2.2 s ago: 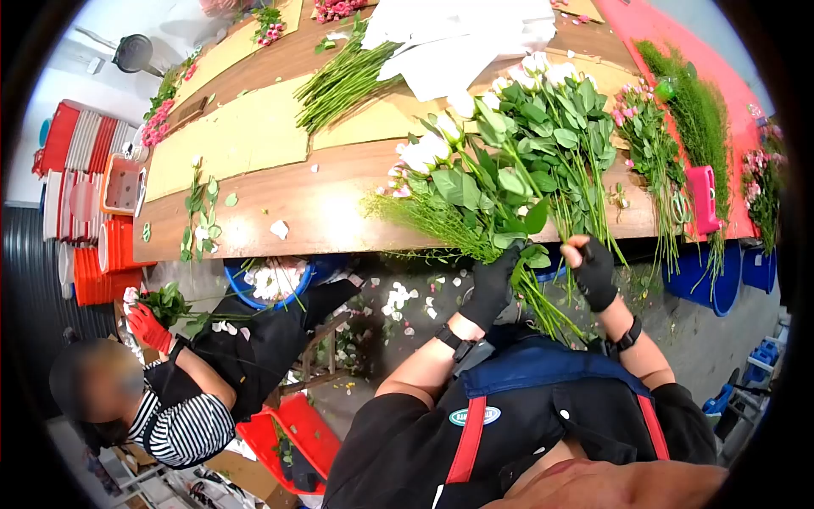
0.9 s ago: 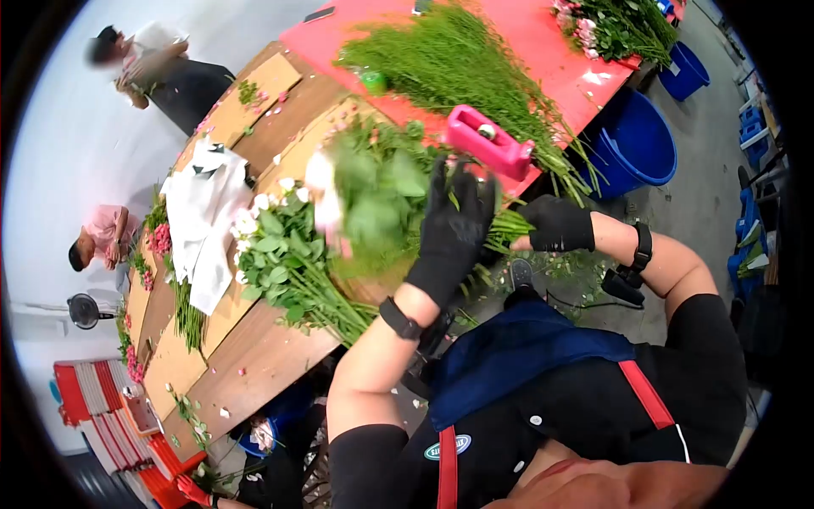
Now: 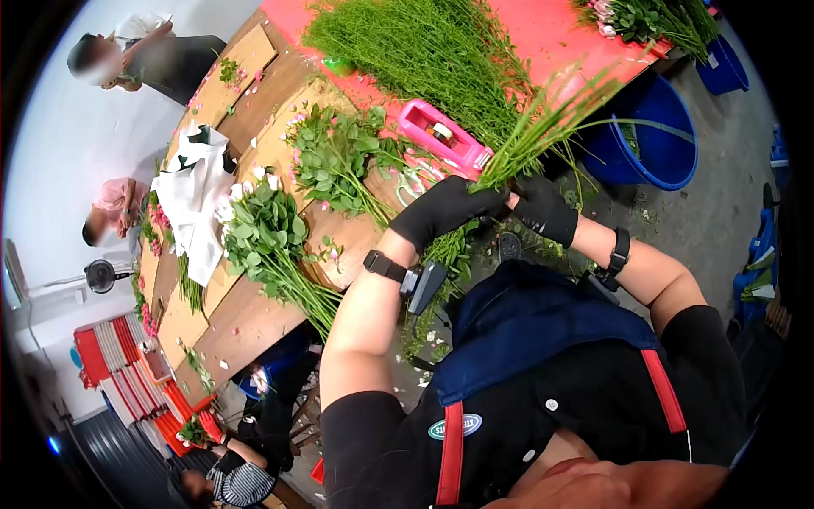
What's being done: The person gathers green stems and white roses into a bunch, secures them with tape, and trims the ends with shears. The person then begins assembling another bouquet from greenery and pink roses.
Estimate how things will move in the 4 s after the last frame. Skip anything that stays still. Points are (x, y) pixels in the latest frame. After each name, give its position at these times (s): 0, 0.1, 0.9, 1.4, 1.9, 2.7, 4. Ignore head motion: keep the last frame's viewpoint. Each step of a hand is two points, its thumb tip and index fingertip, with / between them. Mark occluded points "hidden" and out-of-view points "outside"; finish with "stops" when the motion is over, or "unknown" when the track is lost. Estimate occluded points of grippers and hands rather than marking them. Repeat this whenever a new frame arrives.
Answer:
bouquet of white roses, pink buds and greenery: (468, 204) (468, 196) (484, 211) (476, 213) (509, 239) (528, 220) (563, 26)
left hand: (503, 198)/(496, 197) (494, 193)/(487, 196) (508, 210)/(496, 205) (501, 222)/(479, 206) (527, 240)/(520, 238) (556, 193)/(559, 206) (517, 215)/(517, 190)
right hand: (509, 202)/(504, 186) (538, 187)/(533, 156) (509, 187)/(496, 178) (515, 173)/(500, 190) (531, 220)/(518, 197) (558, 215)/(544, 187) (587, 83)/(591, 75)

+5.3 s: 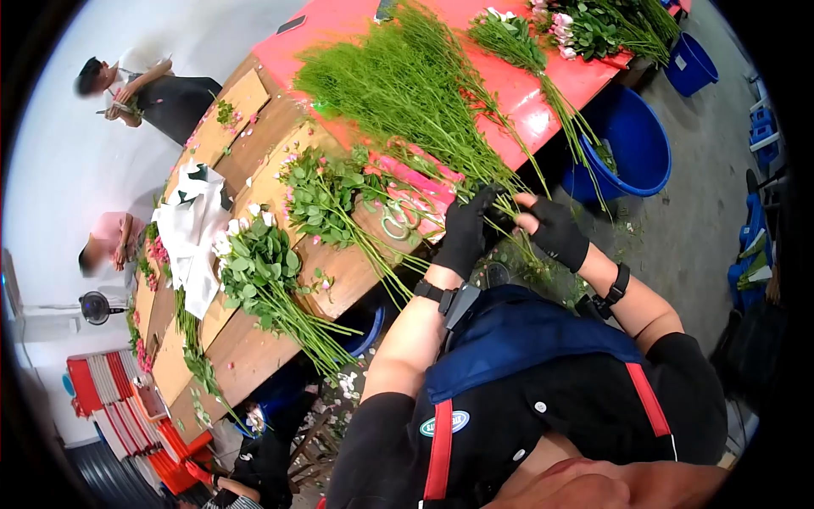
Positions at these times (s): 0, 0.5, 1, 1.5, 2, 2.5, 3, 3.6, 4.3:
bouquet of feathery greens with white and pink roses: (464, 191) (443, 211) (437, 185) (505, 116) (456, 122) (477, 120) (435, 152) (410, 210) (354, 241)
left hand: (501, 204)/(501, 194) (478, 210)/(480, 204) (469, 177)/(474, 167) (548, 125)/(550, 113) (471, 122)/(479, 110) (515, 140)/(516, 124) (480, 173)/(472, 180) (449, 227)/(449, 201) (370, 247)/(369, 231)
right hand: (520, 219)/(519, 198) (489, 174)/(495, 184) (584, 14)/(581, 22) (598, 14)/(596, 20) (621, 49)/(615, 51) (524, 122)/(518, 119) (578, 108)/(574, 107) (485, 197)/(475, 201) (559, 203)/(550, 203)

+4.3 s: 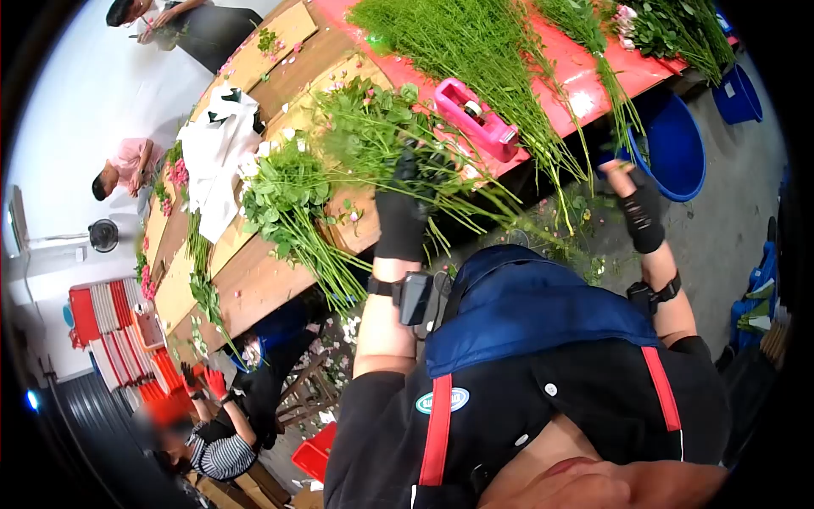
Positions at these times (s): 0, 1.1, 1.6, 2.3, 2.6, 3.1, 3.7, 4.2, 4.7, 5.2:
bouquet of feathery greens with white and pink roses: (407, 165) (358, 246) (263, 298) (295, 244) (309, 220) (300, 244) (259, 321) (257, 326) (265, 294) (276, 307)
left hand: (423, 173)/(423, 158) (376, 278)/(381, 244) (292, 315)/(306, 303) (315, 240)/(330, 224) (331, 230)/(336, 213) (346, 272)/(334, 246) (269, 313)/(277, 301) (270, 318)/(275, 307) (281, 307)/(281, 291) (297, 318)/(293, 306)
right hand: (614, 170)/(604, 169) (438, 284)/(429, 268) (369, 230)/(382, 226) (379, 178)/(381, 173) (368, 235)/(367, 227) (348, 264)/(347, 257) (300, 311)/(313, 310) (310, 218)/(319, 217) (313, 316)/(312, 309) (282, 258)/(296, 249)

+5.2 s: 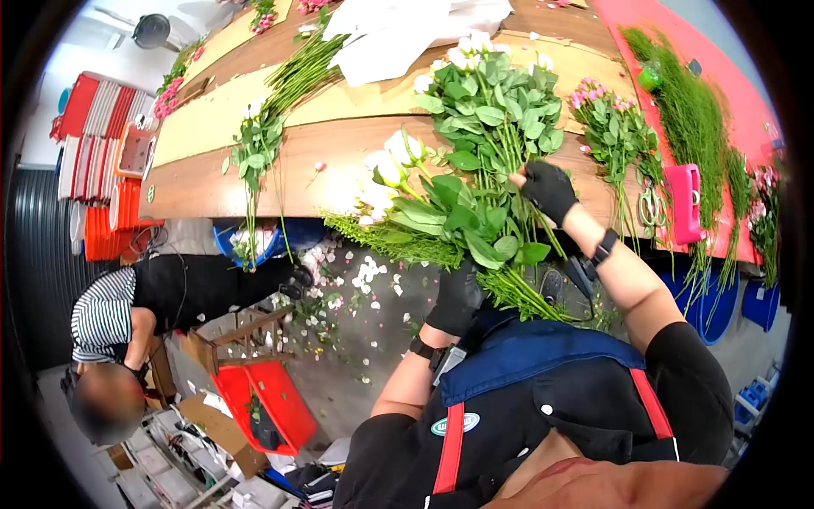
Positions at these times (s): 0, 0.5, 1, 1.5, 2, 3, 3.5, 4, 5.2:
bouquet of feathery greens with white and pink roses: (452, 229) (433, 228) (475, 204) (605, 192) (697, 265) (709, 262) (725, 291) (684, 252) (577, 390)
left hand: (486, 264)/(484, 244) (467, 249)/(470, 232) (496, 237)/(511, 227) (619, 244)/(625, 216) (702, 279)/(702, 274) (716, 272)/(705, 257) (731, 301)/(726, 292) (707, 258)/(704, 252) (616, 410)/(621, 390)
right hand: (513, 178)/(525, 181) (535, 155)/(538, 149) (556, 282)/(550, 261) (636, 284)/(637, 265) (722, 294)/(718, 280) (713, 308)/(725, 280) (719, 262)/(726, 247) (700, 271)/(694, 267) (608, 370)/(600, 356)

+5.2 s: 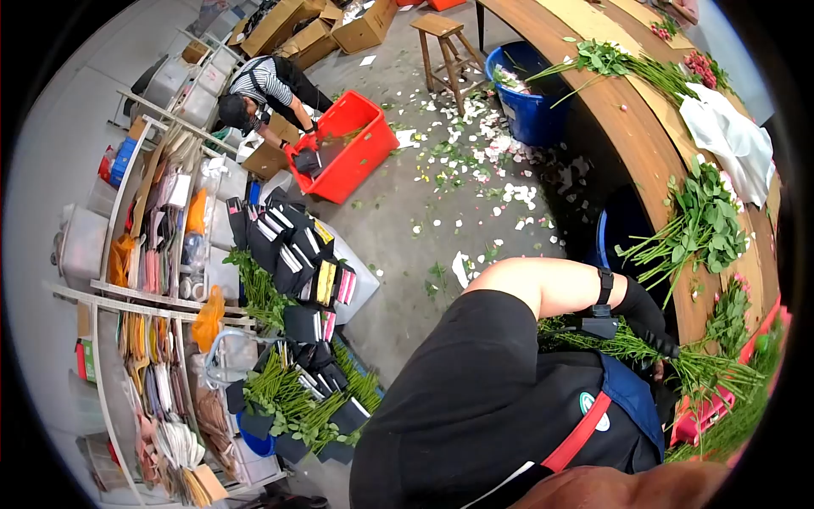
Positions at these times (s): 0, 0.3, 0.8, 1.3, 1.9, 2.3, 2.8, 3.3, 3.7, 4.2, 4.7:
bouquet of feathery greens with white and pink roses: (630, 344) (622, 313) (627, 276) (733, 391) hidden hidden hidden hidden hidden hidden hidden
bunch of greenery and pink roses: hidden hidden hidden hidden hidden hidden hidden (736, 404) (742, 368) (742, 372) (717, 387)
left hand: (664, 361)/(658, 371) (632, 332)/(633, 310) (639, 344)/(650, 329) unknown
right hand: (647, 365)/(658, 343) (640, 352)/(651, 328) (663, 375)/(700, 331) (667, 490)/(671, 485) (675, 503)/(677, 508) unknown

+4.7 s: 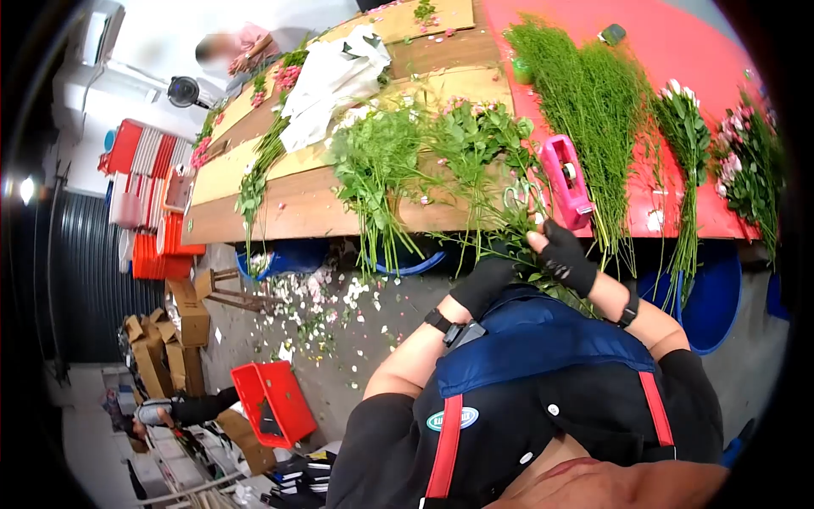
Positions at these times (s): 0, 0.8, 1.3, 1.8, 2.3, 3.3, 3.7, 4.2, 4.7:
bunch of greenery and pink roses: (471, 229) (348, 221) (304, 231) (330, 206) (365, 186) (376, 193) (345, 206) (314, 237) (291, 244)
left hand: (528, 266)/(530, 245) (347, 219)/(363, 212) (287, 212)/(289, 224) (332, 202)/(347, 203) (382, 186)/(401, 189) (391, 231)/(396, 211) (361, 248)/(365, 225) (336, 268)/(330, 247) (305, 249)/(319, 247)
right hand: (530, 237)/(536, 243) (400, 280)/(412, 235) (390, 299)/(405, 293) (466, 200)/(480, 197) (485, 185)/(488, 186) (410, 228)/(417, 232) (377, 236)/(381, 234) (345, 276)/(360, 270) (370, 195)/(385, 189)

